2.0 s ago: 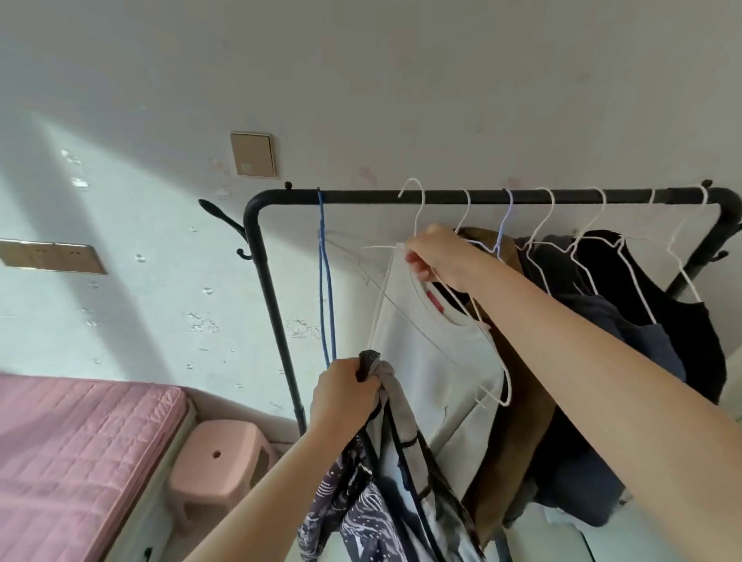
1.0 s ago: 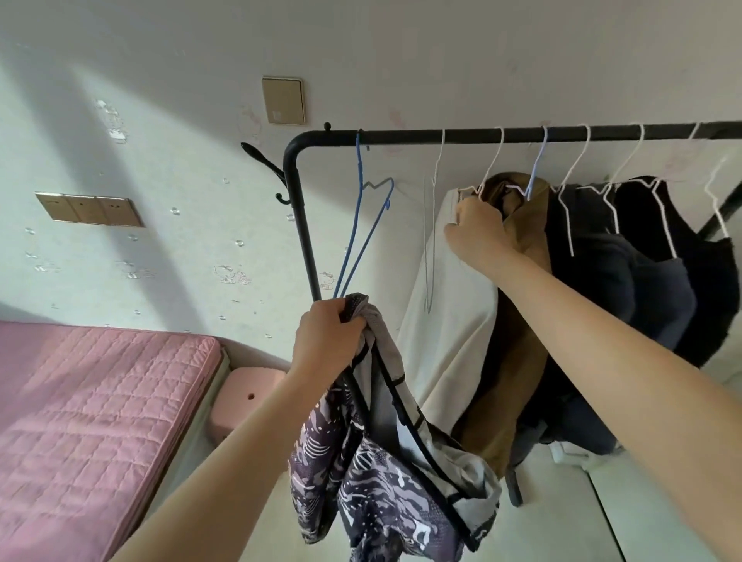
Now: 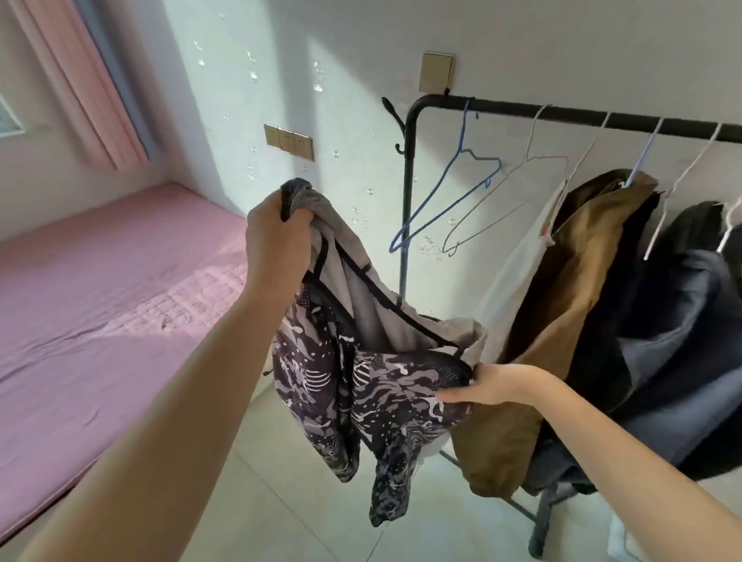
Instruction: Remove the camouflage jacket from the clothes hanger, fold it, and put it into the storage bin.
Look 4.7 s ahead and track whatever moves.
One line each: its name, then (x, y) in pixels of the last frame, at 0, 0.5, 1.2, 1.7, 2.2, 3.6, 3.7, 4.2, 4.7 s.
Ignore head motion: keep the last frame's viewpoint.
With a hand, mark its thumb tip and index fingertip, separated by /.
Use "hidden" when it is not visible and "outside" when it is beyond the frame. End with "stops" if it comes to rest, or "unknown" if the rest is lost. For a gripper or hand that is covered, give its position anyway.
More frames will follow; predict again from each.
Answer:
camouflage hooded jacket: (362, 365) (101, 502) hidden hidden hidden hidden hidden hidden hidden
left hand: (298, 216)/(311, 218) outside unknown
right hand: (424, 396)/(443, 373) (167, 380)/(169, 329) unknown

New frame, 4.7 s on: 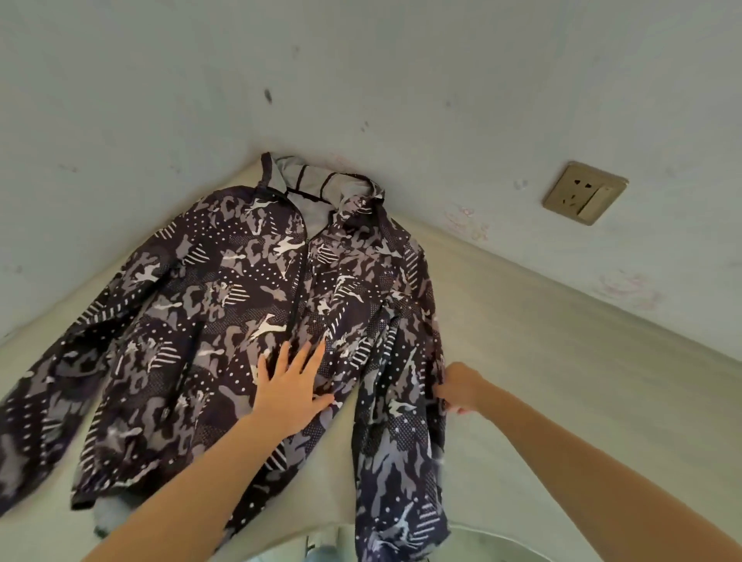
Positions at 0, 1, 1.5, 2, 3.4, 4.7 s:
camouflage hooded jacket: (267, 336) (288, 332) (299, 334) (304, 323) (226, 310) (259, 346)
left hand: (335, 388)/(320, 335) (399, 386)/(395, 342) (397, 381)/(393, 346) (398, 348)/(385, 344) (250, 331)/(247, 337) outside/(207, 502)
right hand: (437, 388)/(440, 396) (618, 428)/(619, 422) (632, 409)/(635, 419) (577, 209)/(578, 200) (342, 242)/(343, 245) (325, 379)/(322, 369)

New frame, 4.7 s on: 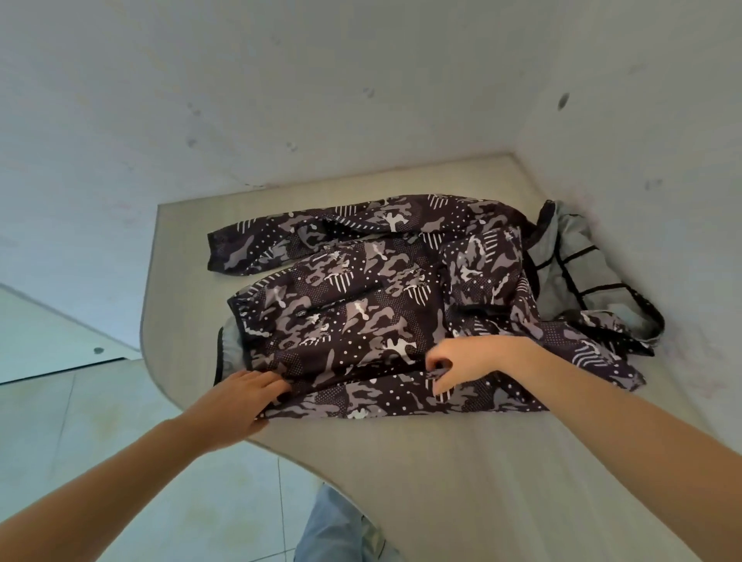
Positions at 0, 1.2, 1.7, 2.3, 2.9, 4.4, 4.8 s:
camouflage hooded jacket: (400, 319) (363, 304) (380, 258) (378, 275) (392, 280) (368, 277) (371, 265)
left hand: (263, 448)/(292, 395) (375, 379)/(399, 347) (414, 301)/(414, 289) (417, 266)/(426, 253) (403, 223)/(391, 206) (334, 210)/(331, 214) (354, 163)/(355, 169)
right hand: (430, 389)/(433, 377) (453, 237)/(469, 241) (485, 138)/(485, 142) (498, 231)/(499, 233) (517, 312)/(521, 319) (424, 237)/(417, 216) (421, 257)/(409, 229)

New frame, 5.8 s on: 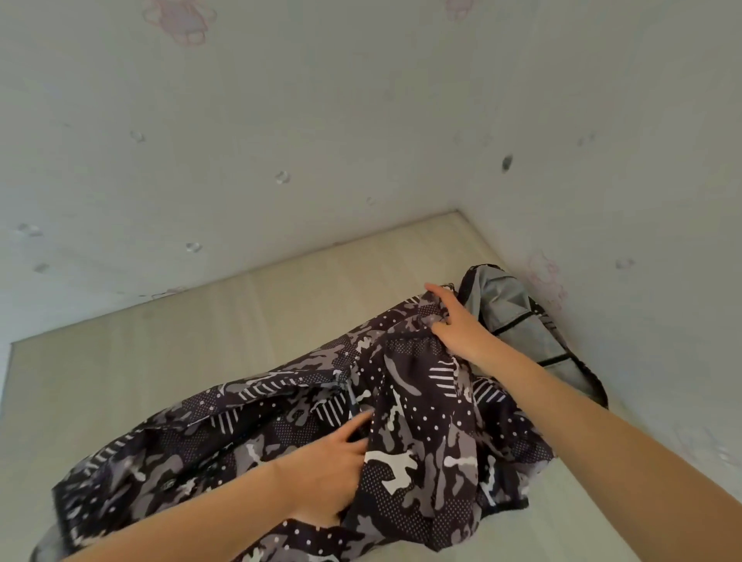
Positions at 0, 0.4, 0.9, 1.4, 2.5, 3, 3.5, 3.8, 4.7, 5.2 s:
camouflage hooded jacket: (342, 435) (343, 449) (347, 446) (337, 436) (383, 472) (398, 513) outside outside outside (419, 561)
left hand: (355, 501)/(362, 480) (342, 430)/(377, 389) (376, 384)/(387, 381) (386, 451)/(373, 459) (221, 512)/(201, 450) outside/(243, 514) outside outside outside outside
right hand: (430, 318)/(425, 286) (451, 326)/(467, 313) (439, 310)/(431, 277) (451, 435)/(447, 425) (488, 517)/(485, 494) outside/(377, 561) outside outside outside outside

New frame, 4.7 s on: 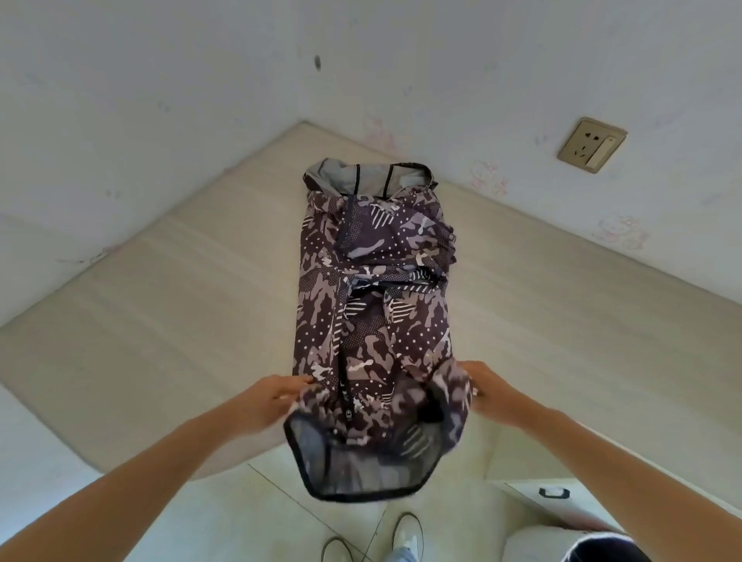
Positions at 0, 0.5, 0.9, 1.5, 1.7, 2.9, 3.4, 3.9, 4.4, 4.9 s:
camouflage hooded jacket: (373, 319) (381, 271) (378, 273) (387, 297) (393, 310) (389, 310) (385, 315) (386, 308) (390, 313) (388, 331)
left hand: (305, 393)/(323, 413) (326, 320)/(325, 333) (299, 324)/(296, 329) (319, 344)/(333, 312) (327, 352)/(329, 363) (374, 320)/(380, 283) (390, 344)/(391, 307) (369, 314)/(369, 299) (364, 298)/(365, 230) (355, 332)/(353, 353)
right hand: (450, 392)/(435, 385) (455, 304)/(449, 297) (449, 309)/(462, 315) (464, 317)/(452, 296) (477, 331)/(471, 341) (457, 233)/(462, 260) (412, 221)/(415, 234) (443, 300)/(433, 315) (426, 289)/(422, 258) (449, 309)/(455, 296)

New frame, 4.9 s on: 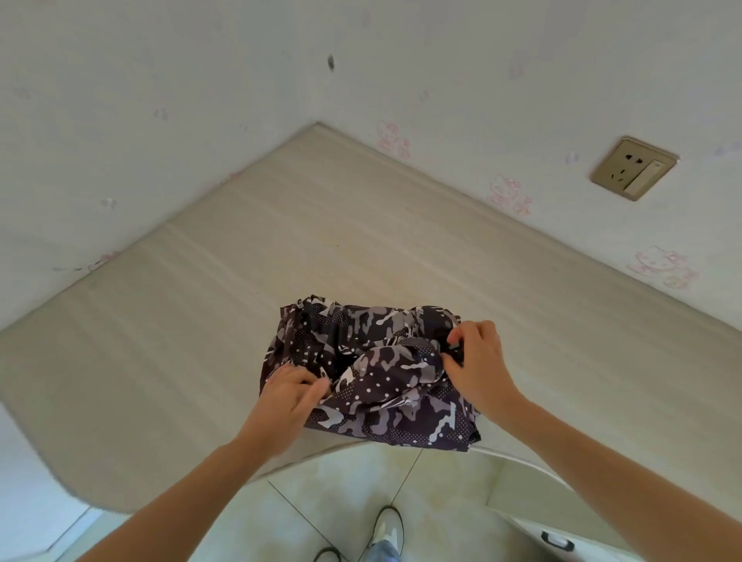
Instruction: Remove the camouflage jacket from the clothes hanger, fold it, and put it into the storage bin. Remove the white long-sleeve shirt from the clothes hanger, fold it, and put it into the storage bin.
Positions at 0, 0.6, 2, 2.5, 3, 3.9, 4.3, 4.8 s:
camouflage hooded jacket: (371, 373) (367, 399) outside outside outside outside stops
left hand: (329, 379)/(331, 396) (321, 407)/(265, 369) outside outside outside outside outside unknown
right hand: (441, 355)/(449, 341) (430, 420)/(445, 435) outside outside outside outside outside unknown

